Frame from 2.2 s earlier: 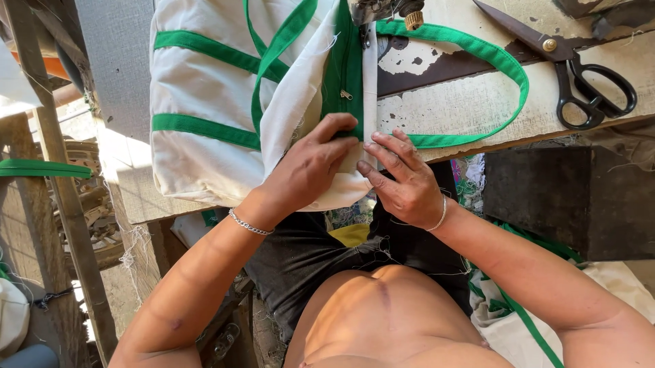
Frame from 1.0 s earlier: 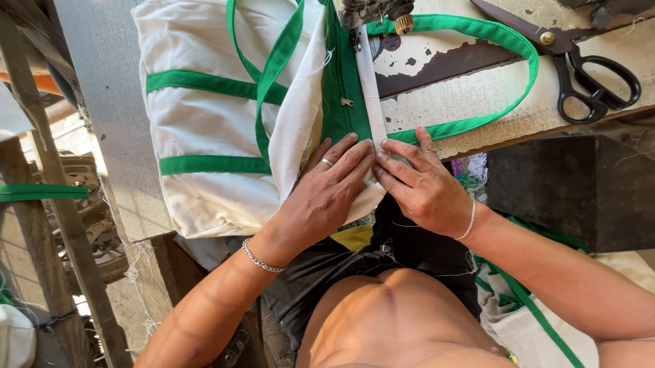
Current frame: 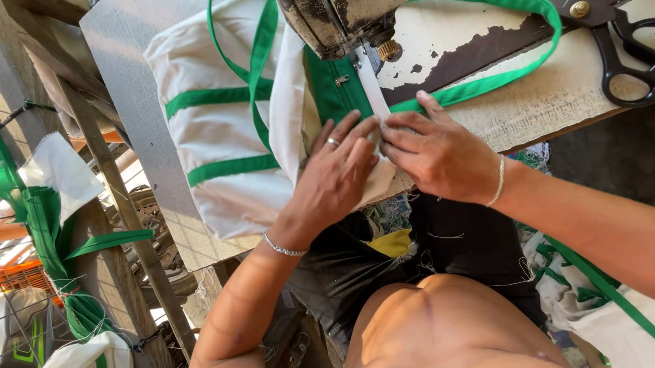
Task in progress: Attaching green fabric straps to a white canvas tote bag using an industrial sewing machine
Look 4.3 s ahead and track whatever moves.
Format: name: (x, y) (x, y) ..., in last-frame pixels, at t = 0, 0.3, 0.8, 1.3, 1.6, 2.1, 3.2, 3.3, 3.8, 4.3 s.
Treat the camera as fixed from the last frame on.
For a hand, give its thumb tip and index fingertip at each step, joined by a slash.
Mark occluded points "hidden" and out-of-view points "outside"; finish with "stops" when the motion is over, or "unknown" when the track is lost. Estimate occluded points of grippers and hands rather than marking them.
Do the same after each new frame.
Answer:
white canvas tote bag with green straps: (268, 114) (249, 93) (244, 85) (252, 77) (242, 94) (277, 163) (274, 195) (276, 196) (276, 190) (265, 190)
left hand: (377, 156)/(370, 151) (364, 116)/(356, 115) (364, 112)/(354, 113) (312, 100)/(271, 67) (245, 156)/(176, 145) (354, 292)/(379, 228) (415, 288)/(428, 256) (414, 230)/(428, 209) (371, 192)/(386, 172) (370, 215)/(371, 189)
right hand: (393, 157)/(378, 150) (375, 122)/(363, 109) (375, 109)/(364, 98) (371, 99)/(366, 91) (366, 98)/(371, 97) (392, 211)/(400, 166) (387, 205)/(400, 187) (407, 206)/(404, 191) (392, 183)/(405, 158) (372, 213)/(361, 191)

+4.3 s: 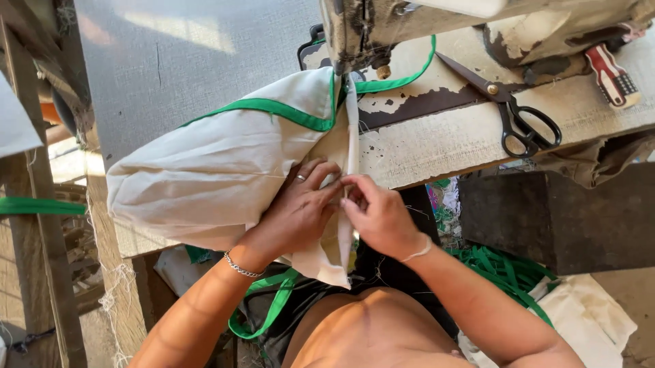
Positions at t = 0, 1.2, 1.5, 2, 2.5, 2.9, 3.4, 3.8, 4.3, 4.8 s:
white canvas tote bag with green straps: (251, 169) (240, 171) (243, 170) (255, 163) (257, 162) (258, 159) (258, 152) (260, 152) (262, 135) (264, 133)
left hand: (341, 208)/(346, 184) (344, 205)/(337, 193) (347, 209)/(336, 194) (346, 167)/(347, 140) (351, 183)/(359, 140) (352, 181)/(360, 138) (342, 159)/(353, 124) (354, 164)/(360, 125) (325, 76)/(321, 67) (361, 134)/(361, 130)
right hand: (344, 204)/(339, 184) (341, 173)/(344, 168) (353, 188)/(338, 185) (367, 184)/(357, 184) (365, 183)/(361, 181) (370, 185)/(361, 178) (370, 187)/(364, 182) (370, 186)/(364, 180) (381, 180)/(370, 180) (370, 182)/(363, 180)

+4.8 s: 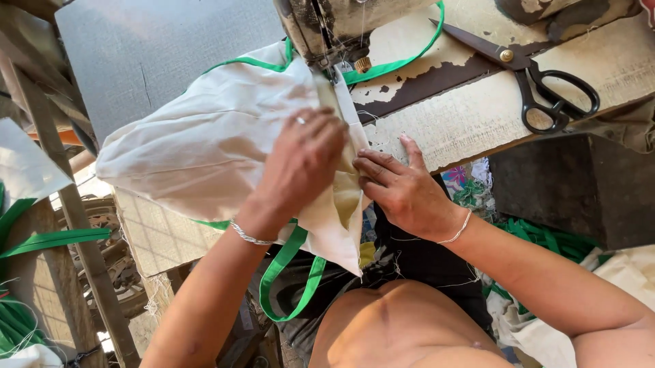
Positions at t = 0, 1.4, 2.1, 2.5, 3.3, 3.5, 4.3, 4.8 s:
white canvas tote bag with green straps: (246, 151) (242, 130) (231, 108) (223, 89) (236, 162) (190, 188) (235, 200) (219, 199)
left hand: (349, 138)/(349, 133) (336, 154)/(343, 124) (332, 127)/(336, 107) (319, 111)/(320, 94) (126, 275)/(110, 262) (215, 339)/(231, 297) (322, 180)/(316, 146) (273, 257)/(267, 203)
right hand: (366, 187)/(359, 185) (358, 172)/(347, 164) (351, 139)/(347, 132) (348, 124)/(343, 120) (269, 244)/(256, 219) (230, 276)/(223, 275) (346, 256)/(338, 257) (289, 207)/(281, 189)

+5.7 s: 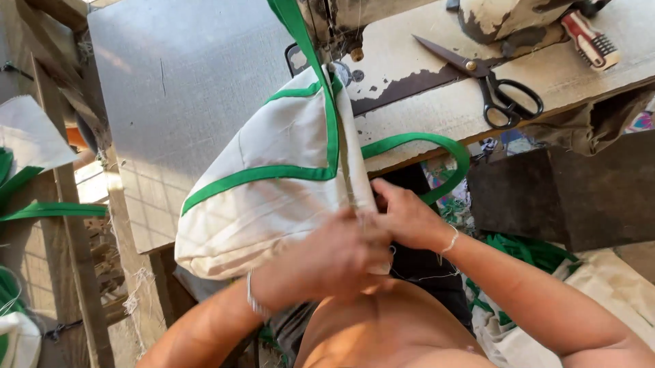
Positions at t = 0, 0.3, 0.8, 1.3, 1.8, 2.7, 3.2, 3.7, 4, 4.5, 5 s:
white canvas tote bag with green straps: (281, 184) (262, 167) (273, 175) (271, 174) (272, 170) (271, 170) (269, 172) (275, 165) (282, 165) (279, 157) (276, 158)
left hand: (391, 282)/(375, 269) (308, 166)/(300, 130) (346, 190)/(353, 172) (352, 199)/(340, 197) (341, 197)/(345, 175) (342, 194)/(342, 199) (337, 184)/(335, 147) (346, 150)/(340, 111) (349, 154)/(353, 121) (345, 147)/(352, 112) (336, 163)/(348, 137)
right hand: (354, 217)/(368, 209) (350, 209)/(348, 203) (358, 212)/(363, 176) (375, 183)/(359, 171) (356, 178)/(341, 171) (354, 187)/(341, 179) (356, 185)/(341, 177) (366, 182)/(351, 173) (371, 181)/(355, 171) (363, 166)/(350, 158) (363, 160)/(348, 151)

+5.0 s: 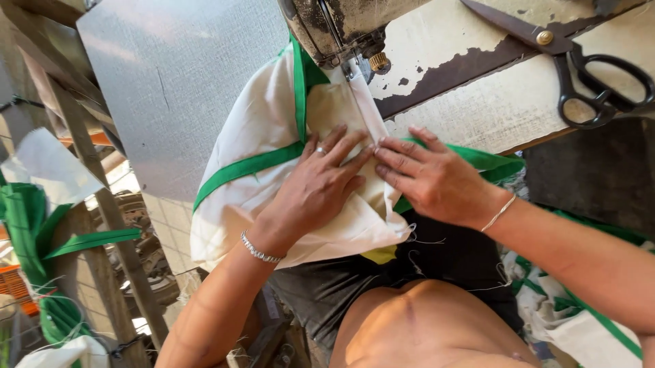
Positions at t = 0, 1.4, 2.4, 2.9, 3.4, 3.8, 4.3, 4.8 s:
white canvas tote bag with green straps: (295, 169) (287, 142) (278, 139) (278, 139) (278, 139) (282, 141) (280, 157) (279, 146)
left hand: (361, 183)/(374, 150) (347, 150)/(363, 122) outside outside (414, 140)/(422, 145) (286, 130)/(284, 134) (359, 168)/(322, 111) (235, 134)/(216, 121)
right hand: (394, 181)/(375, 171) (382, 149)/(368, 142) unknown

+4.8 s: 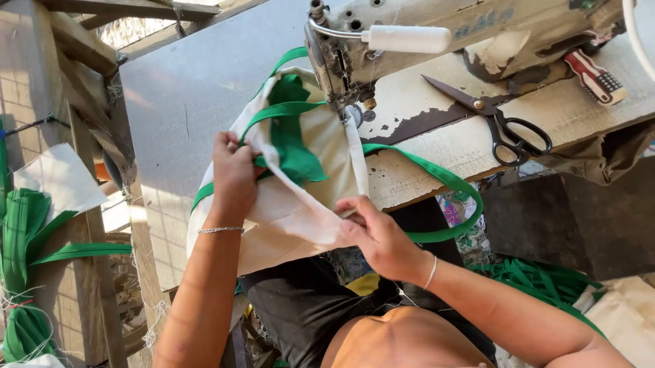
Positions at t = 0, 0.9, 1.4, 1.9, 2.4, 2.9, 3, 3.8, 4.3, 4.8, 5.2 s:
white canvas tote bag with green straps: (281, 174) (279, 179) (283, 185) (296, 200) (286, 190) (282, 196) (280, 196) (284, 197) (289, 201) (296, 198) (295, 200)
left hand: (251, 155)/(238, 143) (101, 156)/(146, 171) (207, 122)/(154, 123) (330, 181)/(335, 153) (344, 177)/(340, 144) (346, 185)/(339, 147) (345, 186)/(344, 147) (352, 174)/(340, 140) (357, 166)/(341, 136) (353, 168)/(349, 145) (357, 169)/(348, 145)
right hand: (346, 222)/(336, 204) (295, 172)/(272, 150) (303, 167)/(288, 145) (375, 236)/(359, 229) (370, 215)/(358, 199) (362, 184)/(358, 153) (368, 180)/(359, 153) (362, 174)/(357, 151) (360, 176)/(350, 158) (354, 176)/(358, 162) (398, 138)/(387, 125)

